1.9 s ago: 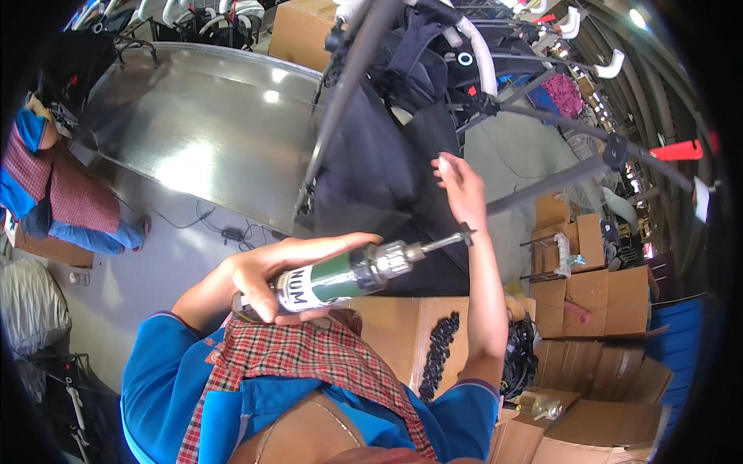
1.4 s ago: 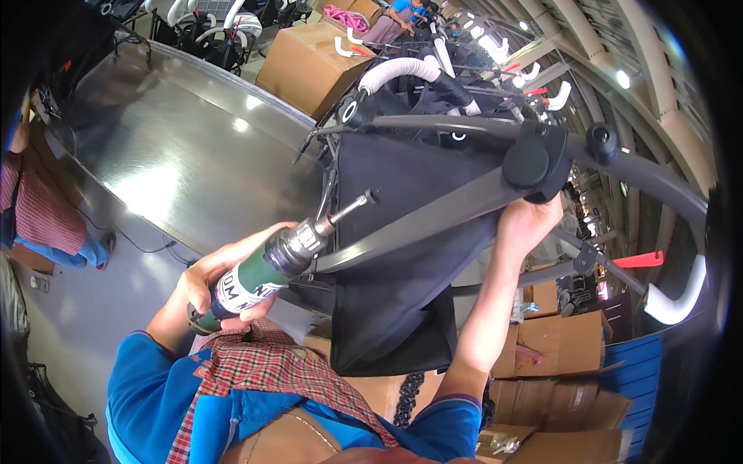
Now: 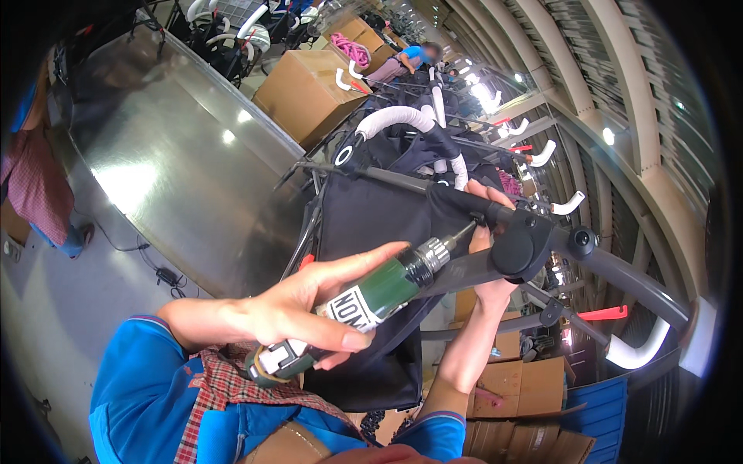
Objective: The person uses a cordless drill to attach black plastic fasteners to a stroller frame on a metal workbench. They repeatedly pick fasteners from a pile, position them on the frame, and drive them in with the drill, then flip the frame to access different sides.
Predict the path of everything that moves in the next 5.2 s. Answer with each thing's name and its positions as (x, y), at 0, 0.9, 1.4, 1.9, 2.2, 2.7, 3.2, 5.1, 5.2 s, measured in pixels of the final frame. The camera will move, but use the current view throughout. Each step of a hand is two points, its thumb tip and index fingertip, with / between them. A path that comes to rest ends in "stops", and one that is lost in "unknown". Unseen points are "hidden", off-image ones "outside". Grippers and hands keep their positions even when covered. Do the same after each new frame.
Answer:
green electric drill: (362, 306) (214, 344) (186, 324) (252, 311) (277, 305) (264, 236) (222, 225) (204, 363) (251, 388)
black stroller frame with fabric seat: (395, 226) (372, 250) (231, 117) (179, 66) stops
black stroller frame with fabric seat: hidden (433, 188) (433, 188) (433, 188) (426, 178) (407, 196) (335, 225) (377, 322) (377, 322)
left hand: (362, 351)/(397, 249) (214, 323)/(214, 305) (187, 312)/(187, 304) (262, 304)/(254, 294) (289, 295)/(276, 288) (293, 218)/(275, 199) (253, 195)/(252, 215) (218, 332)/(215, 327) (281, 382)/(273, 370)
right hand: (475, 224)/(489, 188) (428, 291)/(420, 281) (261, 193)/(255, 191) (402, 216)/(408, 226) (456, 213)/(443, 215) (369, 231)/(377, 222) (433, 303)/(406, 293) (394, 442)/(394, 440) (380, 442)/(381, 442)

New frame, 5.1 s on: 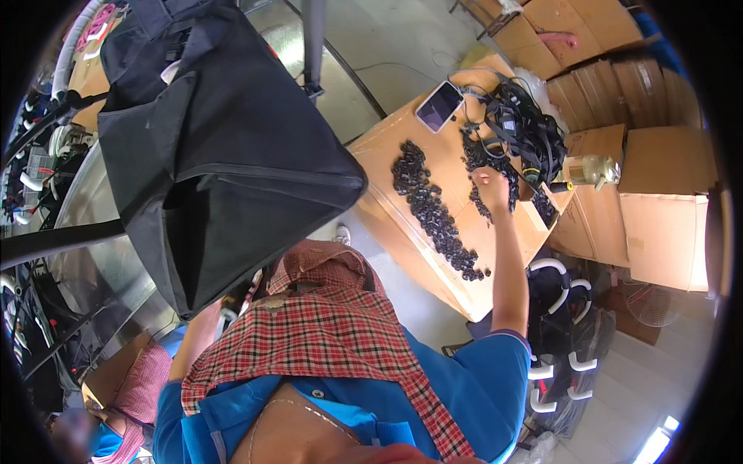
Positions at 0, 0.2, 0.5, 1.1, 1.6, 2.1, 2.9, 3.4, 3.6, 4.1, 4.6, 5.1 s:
green electric drill: (238, 298) (255, 288) (339, 244) (391, 245) (394, 244) (388, 253) (113, 348) (88, 334) (87, 334) (79, 321) (66, 313) (44, 285)
black stroller frame with fabric seat: (209, 128) (209, 128) (209, 128) (209, 128) (209, 128) (209, 128) (188, 101) (183, 95) (235, 64) (61, 167) (47, 181) (62, 153)
small black plastic fastener: hidden hidden hidden hidden hidden (460, 131) (48, 236) (36, 237) (40, 245) (26, 233) (9, 235) hidden
left hand: (210, 275)/(218, 266) (263, 256)/(266, 243) (362, 250)/(360, 211) (413, 268)/(407, 211) (409, 266)/(411, 210) (403, 294)/(400, 195) (131, 403)/(100, 278) (98, 377)/(79, 277) (97, 376)/(78, 278) (87, 364)/(69, 263) (71, 353)/(54, 252) (51, 331)/(29, 218)
right hand: (480, 172)/(478, 169) (469, 181)/(471, 179) (458, 175)/(456, 168) (451, 189)/(441, 188) (474, 189)/(473, 184) (460, 139)/(464, 127) (194, 88)/(205, 40) (173, 119)/(172, 86) (256, 56)/(278, 28) unknown

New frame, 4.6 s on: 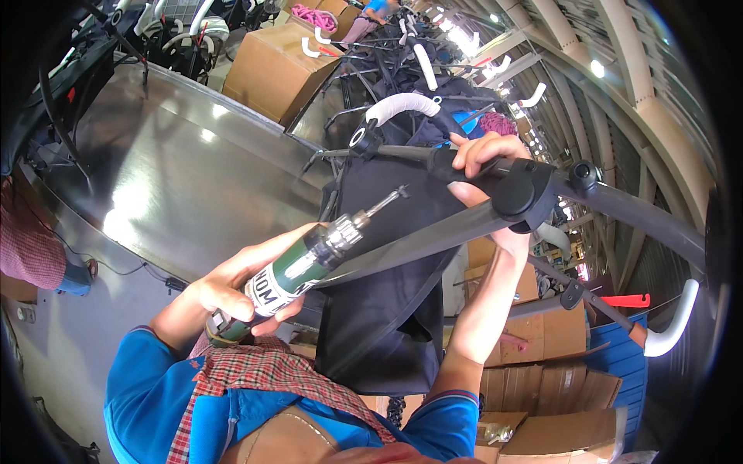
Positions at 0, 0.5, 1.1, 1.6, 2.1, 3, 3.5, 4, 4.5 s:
green electric drill: (284, 280) (347, 260) (377, 278) (276, 277) (304, 388) (403, 416) (327, 345) (335, 250) (356, 254)
black stroller frame with fabric seat: (401, 220) (403, 219) (402, 217) (396, 271) (396, 271) (396, 271) (396, 271) (408, 224) (403, 224)
small black plastic fastener: (403, 191) (470, 180) (491, 182) hidden hidden hidden hidden hidden hidden
small black plastic fastener: hidden hidden hidden hidden hidden (469, 365) (458, 278) (441, 174) (445, 172)
left hand: (253, 315)/(324, 229) (348, 312)/(383, 205) (384, 311)/(420, 231) (275, 255)/(297, 247) (327, 377)/(317, 373) (405, 449)/(419, 375) (293, 399)/(360, 286) (343, 276)/(374, 201) (367, 292)/(384, 201)
right hand: (456, 179)/(472, 144) (486, 173)/(500, 156) (486, 190)/(497, 158) (502, 275)/(510, 253) (407, 376)/(407, 374) (478, 360)/(471, 356) (509, 252)/(507, 228) (454, 171)/(461, 150) (451, 174)/(462, 154)

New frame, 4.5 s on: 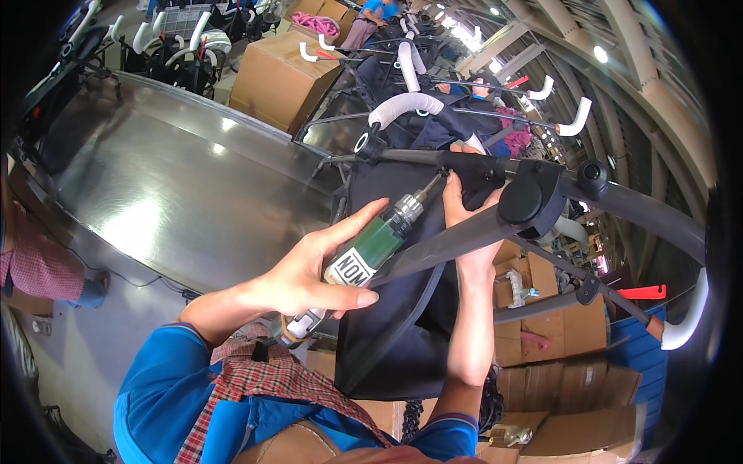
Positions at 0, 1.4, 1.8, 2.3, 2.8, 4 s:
black stroller frame with fabric seat: (412, 226) (410, 227) (411, 226) (409, 229) (411, 231) (406, 249)
left hand: (368, 302)/(384, 206) (368, 302)/(381, 205) (358, 302)/(370, 205) (365, 298)/(378, 201) (363, 300)/(377, 200) (351, 256)/(389, 229)

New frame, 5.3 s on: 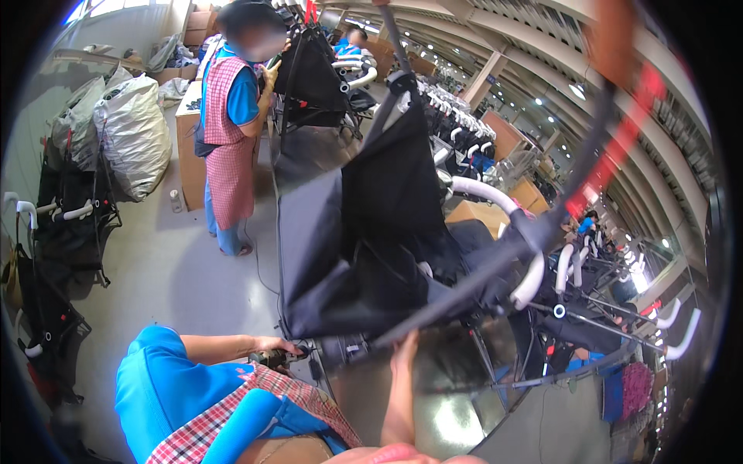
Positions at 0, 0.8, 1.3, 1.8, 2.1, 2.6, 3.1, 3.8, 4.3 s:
green electric drill: (279, 355) (345, 363) (355, 373) (329, 357) (357, 320) (395, 322) (412, 327) (302, 343) (317, 461)
black stroller frame with fabric seat: (401, 244) (335, 137) stops
black stroller frame with fabric seat: (575, 331) (575, 331) (559, 334) (528, 368) (487, 377) (451, 382) (462, 380) (423, 396) (437, 396)
left hand: (302, 351)/(303, 359) (359, 367)/(348, 365) (371, 373)/(365, 376) (353, 359)/(356, 354) (396, 322)/(401, 311) (433, 321)/(418, 335) (443, 328)/(425, 335) (402, 330)/(403, 324) outside
right hand: (416, 325)/(415, 323) (530, 375)/(532, 389) (557, 376)/(544, 386) (466, 336)/(453, 351) (400, 320)/(412, 322) (489, 463)/(487, 457) (492, 432)/(484, 430) outside outside

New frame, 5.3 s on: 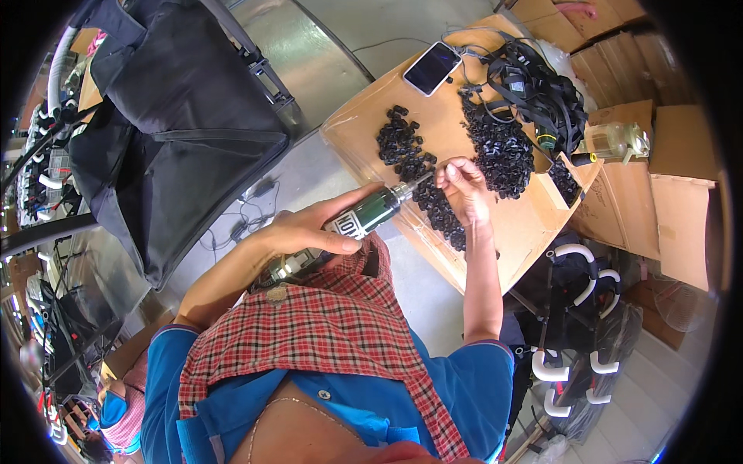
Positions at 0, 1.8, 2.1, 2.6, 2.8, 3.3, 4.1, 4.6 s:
green electric drill: (342, 229) (261, 243) (154, 280) (91, 311) (88, 315) (77, 282) (72, 275) (50, 259)
black stroller frame with fabric seat: (168, 116) (168, 116) (168, 116) (165, 58) (167, 35) (65, 125) (34, 188) (38, 181)
small black plastic fastener: hidden (405, 70) (157, 93) (27, 255) (31, 267) (24, 229) (31, 210) hidden
left hand: (358, 250)/(378, 190) (264, 303)/(300, 166) (155, 333)/(152, 192) (93, 346)/(75, 252) (83, 338)/(66, 258) (76, 308)/(62, 233) (71, 306)/(65, 227) (50, 287)/(38, 209)
right hand: (452, 168)/(450, 164) (402, 79)/(411, 67) (171, 96)/(141, 85) (160, 91)/(166, 73) (196, 55)/(202, 40) unknown

